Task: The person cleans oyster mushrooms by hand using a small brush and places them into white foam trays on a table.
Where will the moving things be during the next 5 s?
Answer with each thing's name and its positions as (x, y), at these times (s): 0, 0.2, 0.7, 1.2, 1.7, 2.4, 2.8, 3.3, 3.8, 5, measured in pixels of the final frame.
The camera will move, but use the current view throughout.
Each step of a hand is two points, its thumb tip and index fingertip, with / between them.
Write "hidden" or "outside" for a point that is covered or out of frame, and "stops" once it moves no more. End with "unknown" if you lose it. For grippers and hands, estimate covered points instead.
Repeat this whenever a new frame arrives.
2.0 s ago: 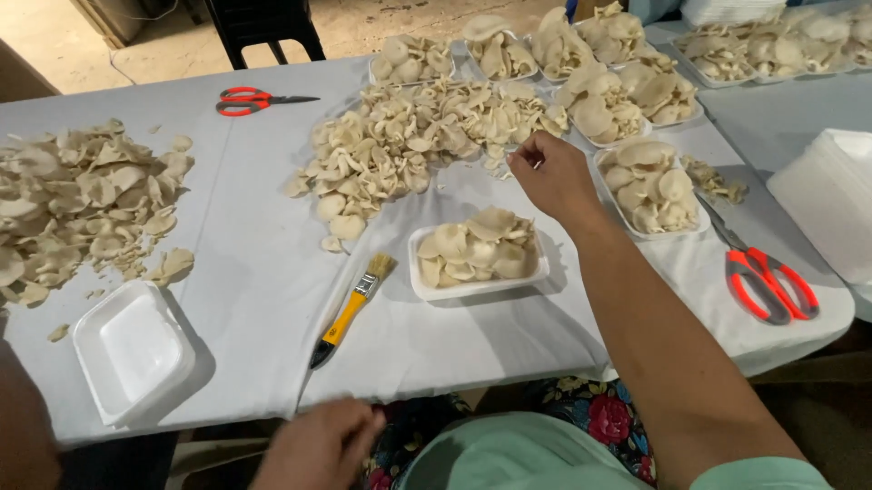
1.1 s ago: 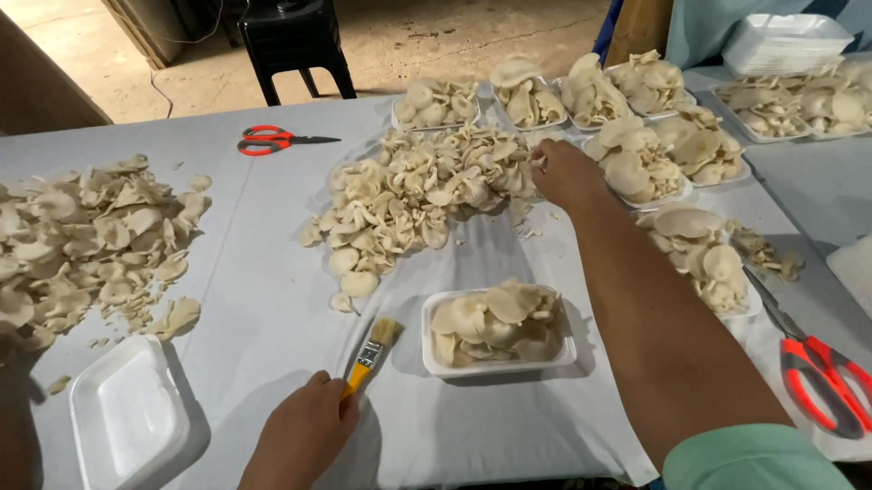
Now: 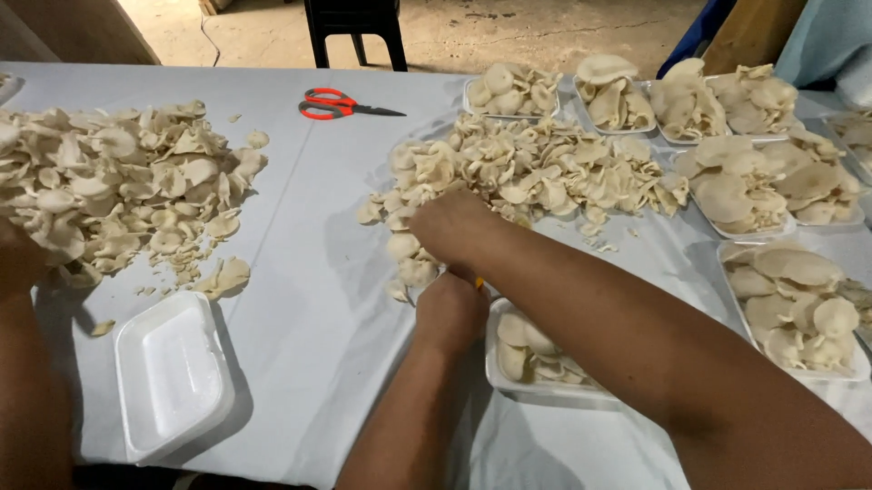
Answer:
small yellow-handled brush: (481, 280) (477, 281) (484, 258) (514, 255) (520, 263) (510, 259) (528, 266) (527, 271) (524, 268) (536, 277)
round-capped oyster mushroom: hidden hidden (465, 211) (654, 240) (602, 251) (602, 249) (603, 242) stops
left hand: (478, 287)/(465, 292) (480, 288)/(467, 295) (476, 284)/(469, 287) (498, 275)/(484, 288) (495, 283)/(489, 287) (486, 285)/(479, 279) (502, 288)/(495, 287) (500, 295)/(494, 290) (500, 290)/(495, 285) (508, 297)/(504, 291)
right hand: (427, 232)/(429, 237) (431, 239)/(436, 244) (487, 205)/(484, 197) (686, 239)/(687, 234) (626, 246)/(625, 237) (627, 247)/(628, 238) stops

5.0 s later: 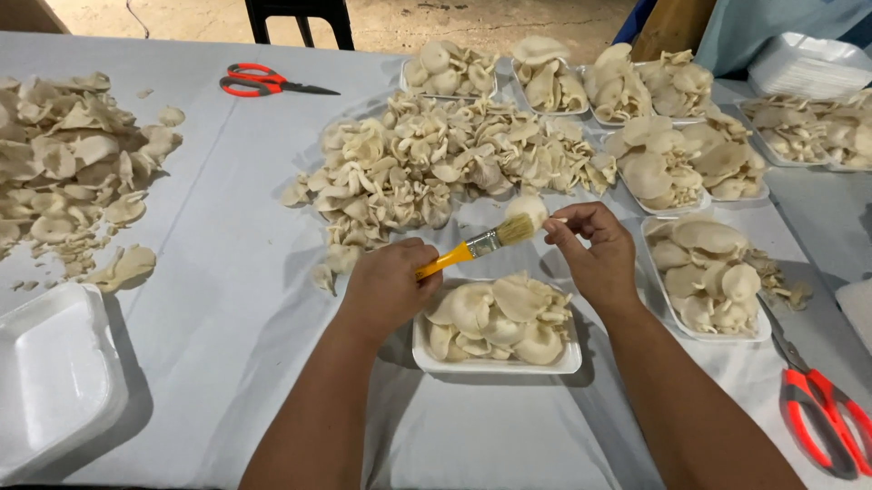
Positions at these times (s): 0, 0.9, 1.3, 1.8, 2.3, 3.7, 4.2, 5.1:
small yellow-handled brush: (462, 253) (436, 238) (458, 253) (447, 245) (438, 237) (430, 229) (434, 235) (400, 236)
round-capped oyster mushroom: (527, 212) (535, 212) (526, 219) (527, 216) (530, 217) (512, 285) (510, 291) (504, 290)
left hand: (436, 276)/(433, 269) (418, 265)/(413, 264) (438, 278)/(434, 270) (428, 271)/(422, 266) (420, 265)/(417, 261) (411, 257)/(407, 260) (415, 263)/(409, 267) (394, 259)/(369, 276)
right hand: (548, 223)/(557, 216) (555, 220)/(566, 211) (542, 228)/(552, 219) (545, 226)/(556, 218) (548, 225)/(560, 216) (539, 298)/(545, 285) (527, 313)/(546, 303) (657, 299)/(652, 309)

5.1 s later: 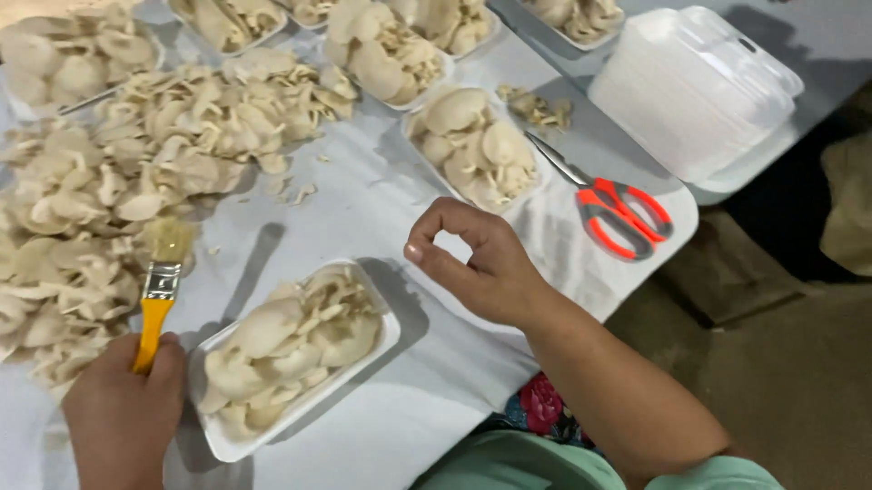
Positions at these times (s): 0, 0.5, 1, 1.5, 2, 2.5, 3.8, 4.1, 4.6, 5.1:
small yellow-handled brush: (155, 310) (144, 312) (158, 310) (168, 307) (177, 312) stops
left hand: (166, 341)/(151, 379) (151, 343)/(137, 389) (164, 343)/(150, 374) (173, 349)/(170, 358) (183, 353)/(174, 360) (185, 353)/(179, 362) (185, 346)/(183, 367) stops
right hand: (410, 245)/(414, 255) (457, 202)/(454, 218) (449, 206)/(450, 214) (440, 211)/(437, 219) (432, 217)/(431, 229) (436, 219)/(434, 227) (429, 227)/(430, 238) stops

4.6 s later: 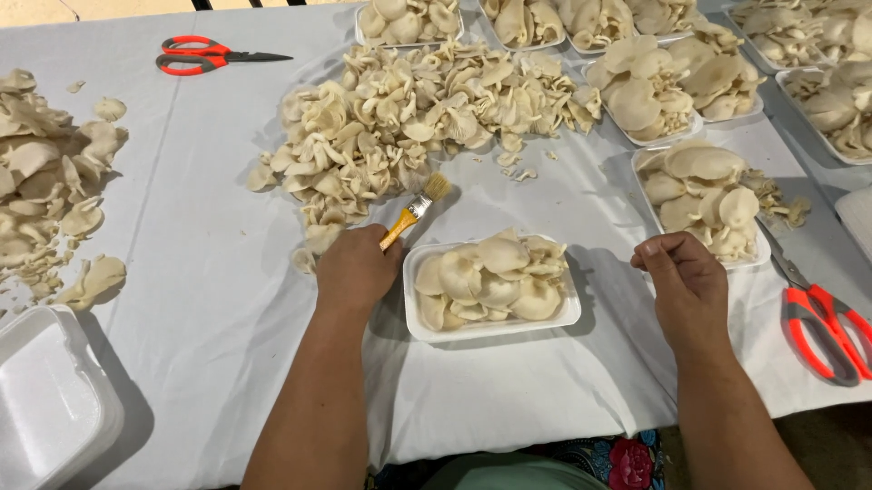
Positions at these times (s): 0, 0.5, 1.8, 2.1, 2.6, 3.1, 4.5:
small yellow-handled brush: (407, 219) (406, 219) (406, 217) (410, 218) (411, 220) (410, 218) (426, 205)
left hand: (397, 241)/(384, 256) (397, 241)/(384, 259) (398, 240)/(385, 256) (400, 242)/(387, 255) (406, 240)/(391, 251) (407, 241)/(393, 253) (421, 225)/(401, 243)
right hand: (648, 244)/(643, 254) (649, 245)/(643, 256) (619, 237)/(618, 246) (549, 162)/(550, 155) (520, 62)/(518, 54) (513, 56)/(516, 61) (535, 179)/(534, 176)

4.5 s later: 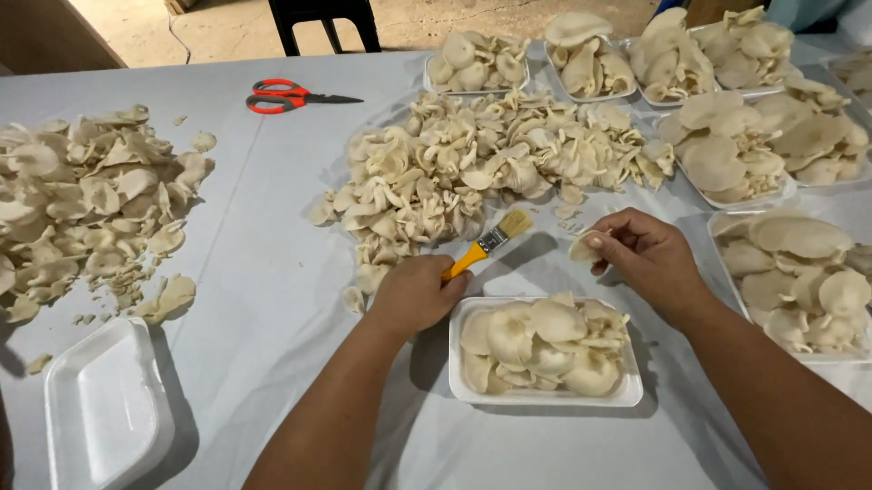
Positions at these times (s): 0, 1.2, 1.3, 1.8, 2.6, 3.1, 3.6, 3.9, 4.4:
small yellow-handled brush: (474, 255) (474, 261) (474, 267) stops
small thin-stemmed oyster mushroom: (586, 246) (565, 251) (559, 252) (547, 258) (551, 259) (564, 235) (548, 255) (548, 251) (566, 228)
left hand: (467, 276)/(445, 291) (468, 291)/(443, 295) stops
right hand: (593, 240)/(592, 235) (580, 263)/(578, 236) (578, 258)/(576, 230) (560, 262)/(558, 236) (563, 267)/(557, 243) (585, 245)/(582, 222) (564, 262)/(565, 243) (564, 259)/(564, 240) (584, 243)/(589, 227)

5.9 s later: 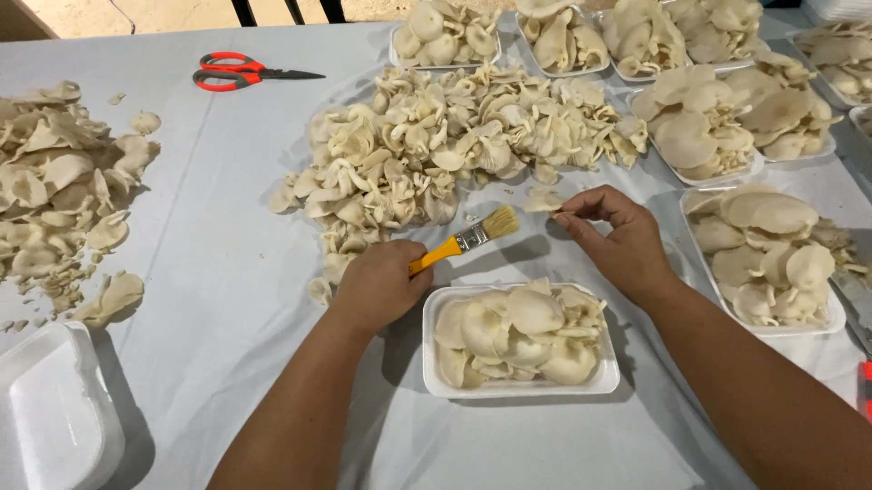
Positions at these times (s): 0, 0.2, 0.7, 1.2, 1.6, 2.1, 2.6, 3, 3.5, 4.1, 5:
small thin-stemmed oyster mushroom: (544, 201) (536, 212) (523, 237) (524, 236) (524, 236) (528, 231) (541, 219) (544, 222) (555, 283) (566, 293) (557, 303)
right hand: (561, 219)/(565, 208) (555, 232)/(555, 221) (548, 249)/(545, 238) (544, 249)/(543, 237) (545, 248)/(543, 236) (549, 241)/(549, 231) (566, 226)/(565, 213) (570, 230)/(576, 206) (597, 289)/(601, 270) (590, 304)/(595, 304) (593, 346)/(575, 321)

